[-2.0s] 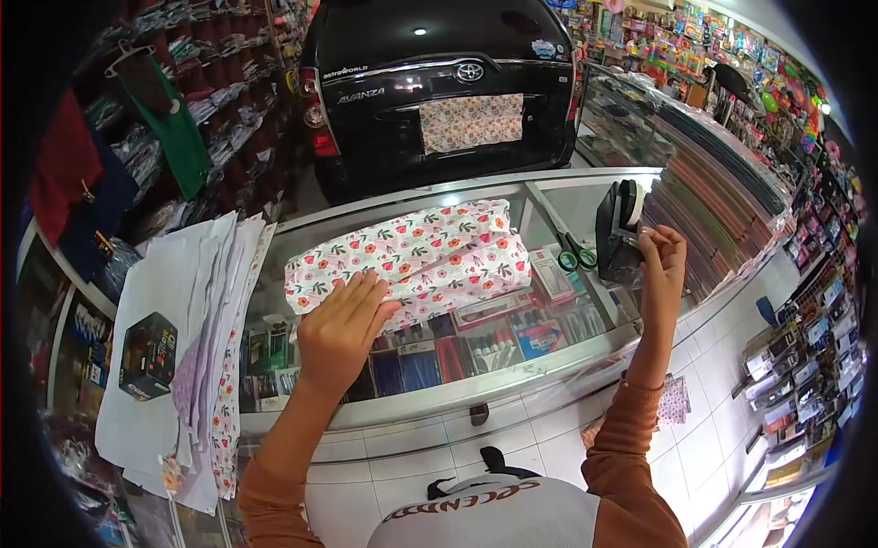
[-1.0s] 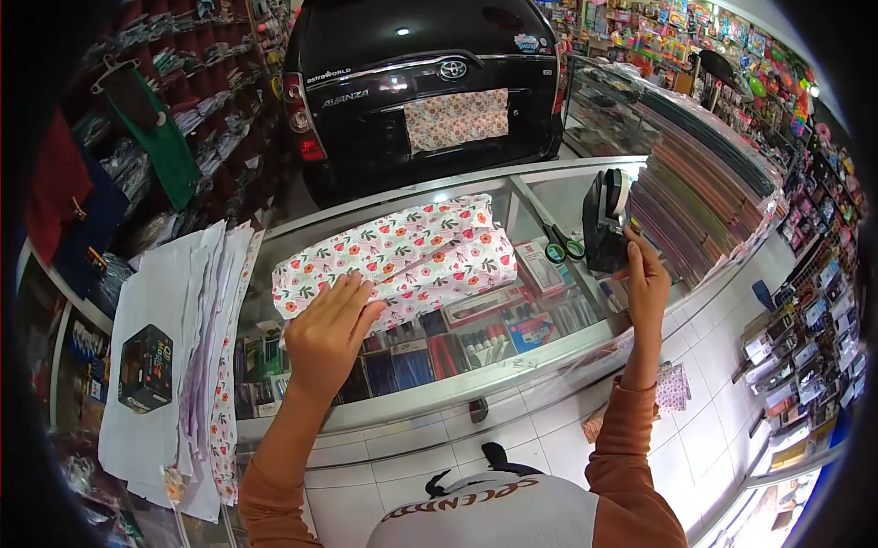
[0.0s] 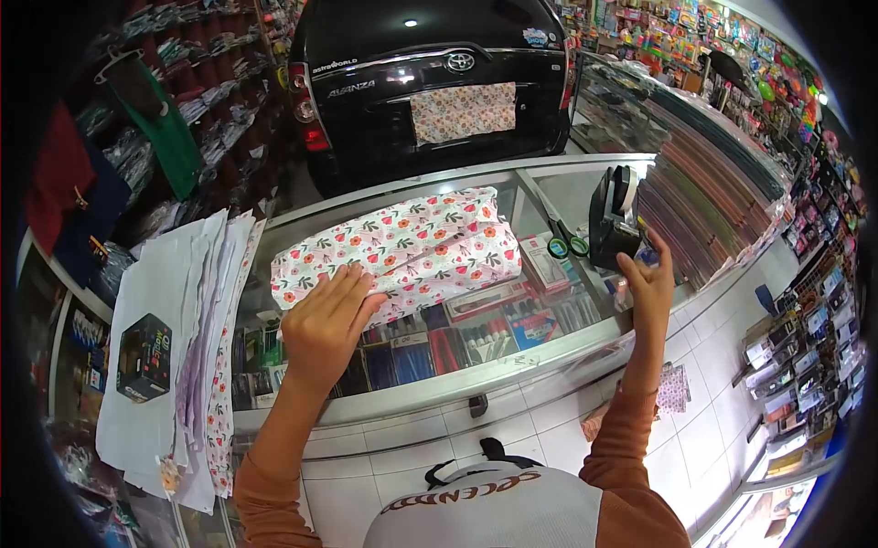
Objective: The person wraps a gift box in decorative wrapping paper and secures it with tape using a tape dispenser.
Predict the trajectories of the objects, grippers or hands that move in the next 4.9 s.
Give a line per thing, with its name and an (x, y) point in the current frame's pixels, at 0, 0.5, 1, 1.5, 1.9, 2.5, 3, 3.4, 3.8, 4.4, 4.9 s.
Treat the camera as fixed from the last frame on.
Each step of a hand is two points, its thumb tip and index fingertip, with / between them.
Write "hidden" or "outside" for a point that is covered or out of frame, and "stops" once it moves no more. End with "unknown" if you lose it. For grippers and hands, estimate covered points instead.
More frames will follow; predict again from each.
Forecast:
gift box in floral wrapping paper: (397, 255) (382, 270) (380, 270) (389, 272) (387, 271) (393, 267) (394, 263) (399, 258) (396, 252) (408, 270) (390, 278)
strip of clear tape: (641, 230) (363, 217) (328, 237) (370, 268) (381, 268) (388, 269) (389, 273) (392, 274) hidden hidden hidden
left hand: (380, 299)/(365, 278) (347, 278)/(349, 254) (347, 273)/(340, 270) (343, 274)/(336, 281) (354, 271)/(338, 279) (362, 274)/(351, 276) (363, 280)/(353, 278) (352, 283)/(339, 264) (345, 313)/(376, 267) (365, 276)/(351, 268) (404, 317)/(378, 262)
right hand: (623, 254)/(647, 227) (389, 214)/(349, 217) (342, 222)/(313, 235) (393, 266)/(389, 263) (403, 259)/(388, 237) (409, 264)/(405, 235) (411, 274)/(406, 237) (416, 270)/(422, 237) (432, 258)/(395, 264) (437, 252)/(404, 240) (417, 290)/(384, 257)

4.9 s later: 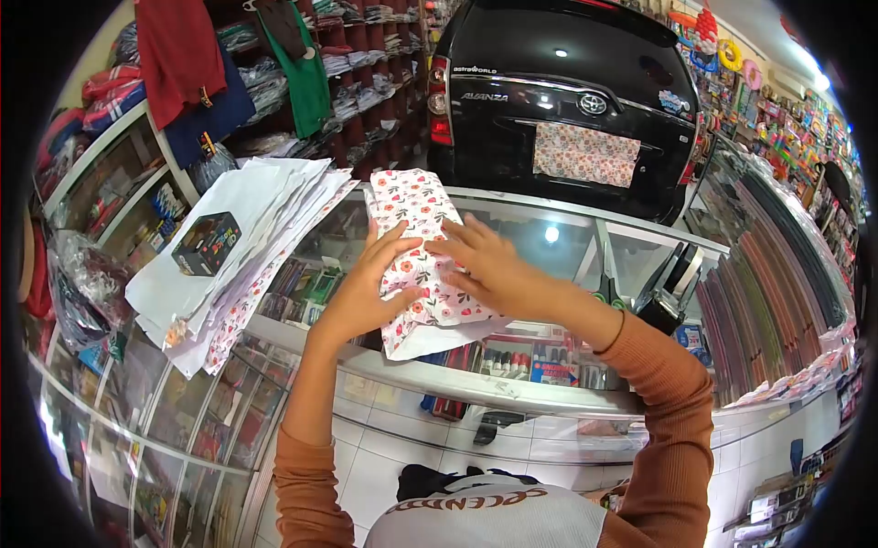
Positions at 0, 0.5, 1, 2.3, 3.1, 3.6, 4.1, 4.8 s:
left hand: (421, 298)/(418, 243) (414, 293)/(371, 238) (395, 289)/(373, 237) (382, 264)/(376, 249) (389, 288)/(380, 267) (384, 314)/(377, 298) (373, 311)/(363, 281) (375, 310)/(358, 269)
right hand: (442, 281)/(425, 241) (436, 280)/(403, 252) (405, 271)/(391, 235) unknown

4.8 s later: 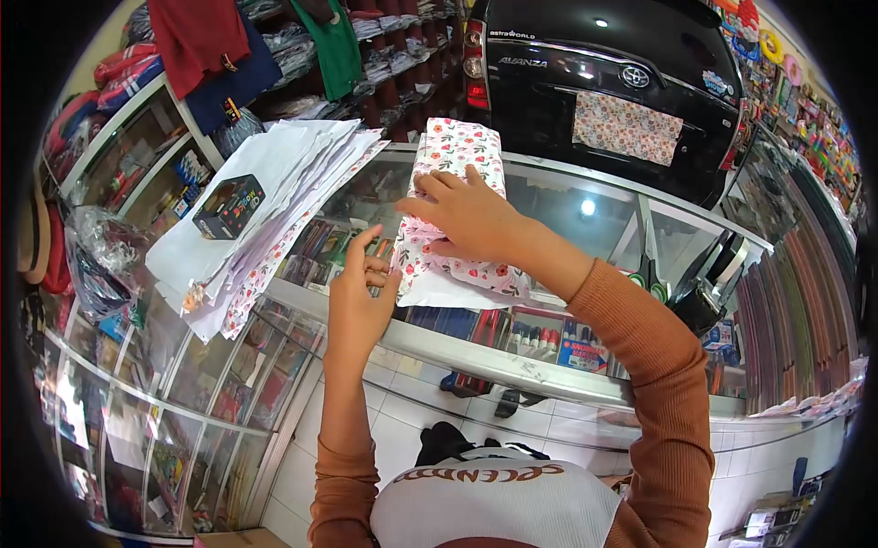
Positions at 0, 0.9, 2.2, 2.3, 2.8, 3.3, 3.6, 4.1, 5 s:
left hand: (398, 276)/(381, 231) (409, 269)/(395, 224) (408, 270)/(401, 240) (408, 274)/(398, 236) (411, 288)/(398, 248) (410, 289)/(388, 246) (403, 262)/(394, 241) (407, 299)/(390, 246) (473, 233)/(510, 186)
right hand: (435, 249)/(404, 209) (436, 249)/(406, 207) (428, 247)/(406, 195) (428, 247)/(407, 195) (424, 251)/(407, 193) (422, 251)/(408, 191) (424, 253)/(408, 191) (422, 261)/(398, 191) (480, 245)/(516, 196)

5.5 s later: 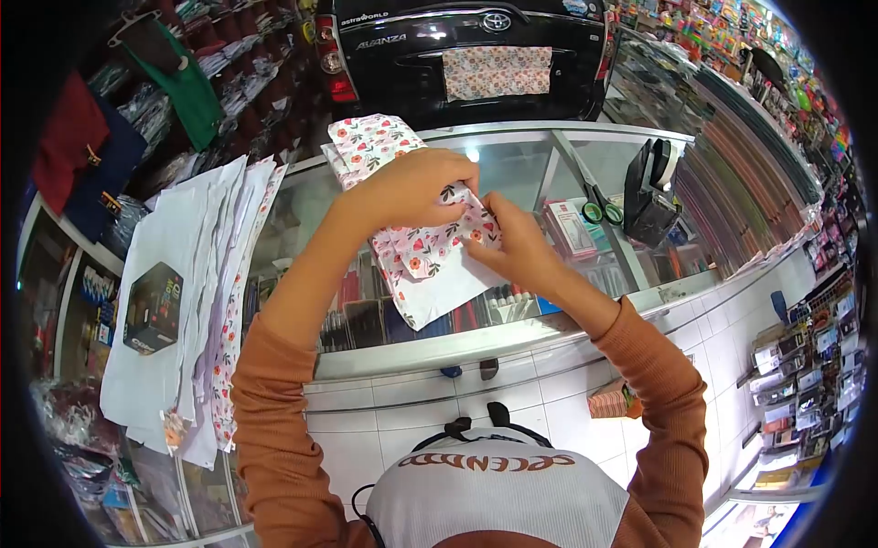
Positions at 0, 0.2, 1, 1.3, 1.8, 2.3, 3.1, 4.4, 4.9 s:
left hand: (459, 209)/(464, 193) (462, 206)/(463, 194) (471, 208)/(463, 202) (468, 210)/(462, 202) (469, 210)/(461, 203) (469, 208)/(461, 202) (465, 209)/(463, 203) (424, 304)/(436, 292) (403, 307)/(387, 311)
right hand: (470, 239)/(480, 210) (470, 235)/(481, 214) (500, 256)/(481, 233) (496, 262)/(475, 235) (488, 271)/(473, 237) (478, 295)/(472, 262) (491, 253)/(493, 245) (523, 270)/(505, 260) (507, 259)/(503, 247)

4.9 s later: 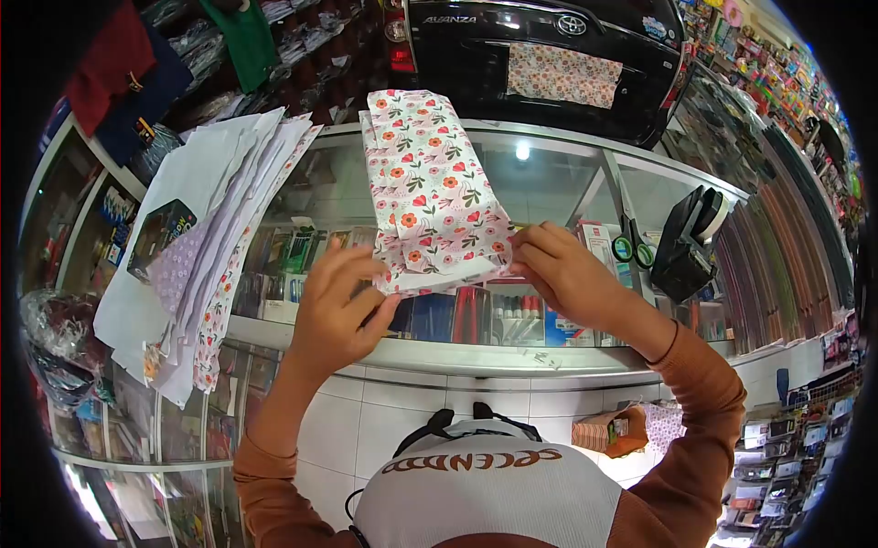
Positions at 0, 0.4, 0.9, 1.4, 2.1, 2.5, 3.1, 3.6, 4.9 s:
left hand: (396, 303)/(379, 303) (396, 288)/(373, 296) (398, 277)/(407, 259) (419, 297)/(422, 282) (413, 282)/(421, 260) (413, 310)/(393, 268) (470, 349)/(422, 278) (464, 332)/(448, 274) (386, 280)/(379, 268)
right hand: (518, 278)/(517, 265) (513, 262)/(504, 239) (509, 288)/(494, 265) (502, 286)/(483, 261) (491, 292)/(475, 267) (471, 334)/(475, 279) (509, 296)/(483, 275) (504, 282)/(488, 251) (510, 265)/(496, 246)

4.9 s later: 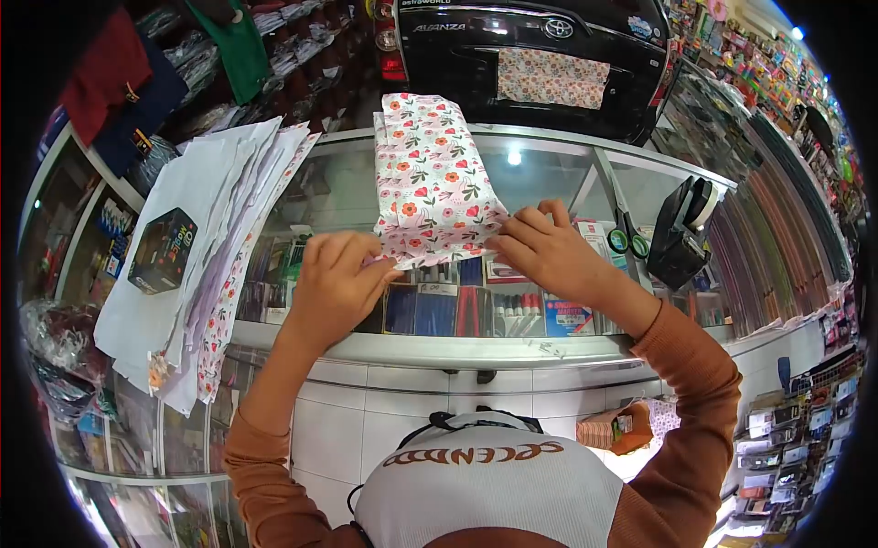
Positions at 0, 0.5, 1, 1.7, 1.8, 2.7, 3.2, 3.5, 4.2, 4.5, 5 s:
gift box in floral wrapping paper: (431, 181) (433, 177) (435, 182) (434, 172) (434, 171) (407, 174) (414, 168) (414, 166) (404, 167) stops
left hand: (392, 278)/(386, 266) (390, 264)/(375, 257) (428, 272)/(426, 246) (438, 250)/(442, 208) (435, 245)/(437, 198) (403, 223)/(390, 165) (394, 211)/(415, 197) (416, 227)/(426, 211) (387, 221)/(407, 193) (386, 226)/(401, 196) (414, 240)/(416, 225)
right hand: (511, 259)/(498, 241) (504, 251)/(502, 242) (487, 268)/(493, 251) (476, 242)/(488, 224) (481, 238)/(499, 211) (435, 210)/(417, 174) (445, 209)/(425, 173) (449, 207)/(433, 185) (434, 216)/(421, 196) (432, 218)/(423, 202) (436, 222)/(420, 207)

